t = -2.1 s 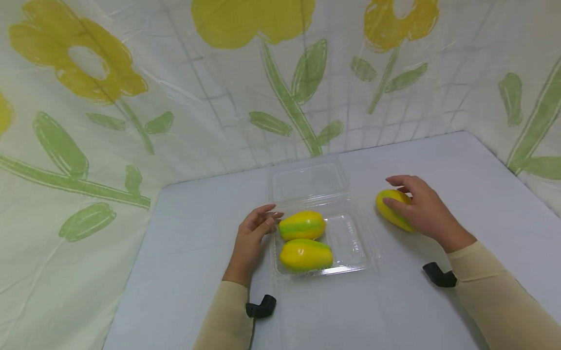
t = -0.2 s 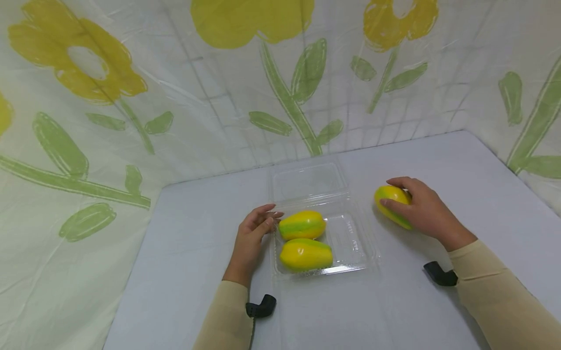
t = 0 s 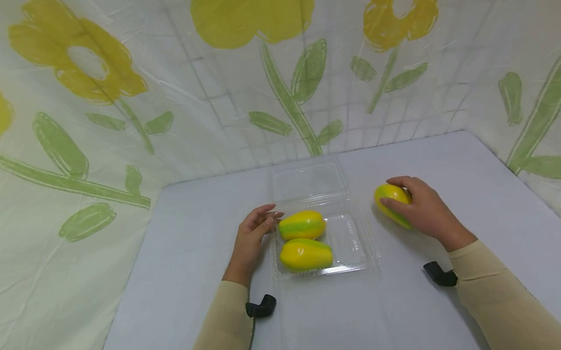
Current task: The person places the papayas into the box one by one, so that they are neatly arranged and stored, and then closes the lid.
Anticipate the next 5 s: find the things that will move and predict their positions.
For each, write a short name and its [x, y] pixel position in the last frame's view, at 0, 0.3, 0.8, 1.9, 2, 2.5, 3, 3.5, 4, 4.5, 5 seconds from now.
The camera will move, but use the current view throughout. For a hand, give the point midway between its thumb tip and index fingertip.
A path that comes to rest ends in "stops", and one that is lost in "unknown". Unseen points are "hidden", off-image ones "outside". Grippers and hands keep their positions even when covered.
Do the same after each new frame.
yellow-green papaya: [394, 206] [393, 203] [389, 202] [365, 217] [362, 219] [352, 230] [347, 234] stops
right hand: [381, 191] [380, 190] [376, 188] [352, 200] [350, 203] [340, 216] [333, 223] [335, 226] [344, 215] [363, 198] [359, 188]

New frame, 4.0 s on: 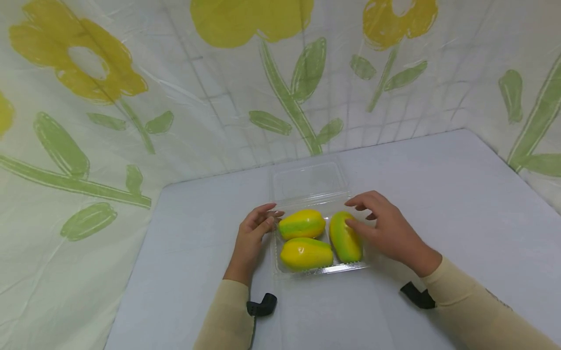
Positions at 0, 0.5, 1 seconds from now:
right hand: [344, 214] [363, 197] [359, 186]

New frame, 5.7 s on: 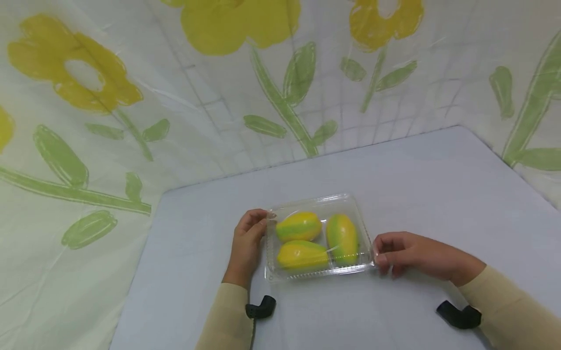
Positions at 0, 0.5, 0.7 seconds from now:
left hand: [264, 217] [261, 218] [255, 233]

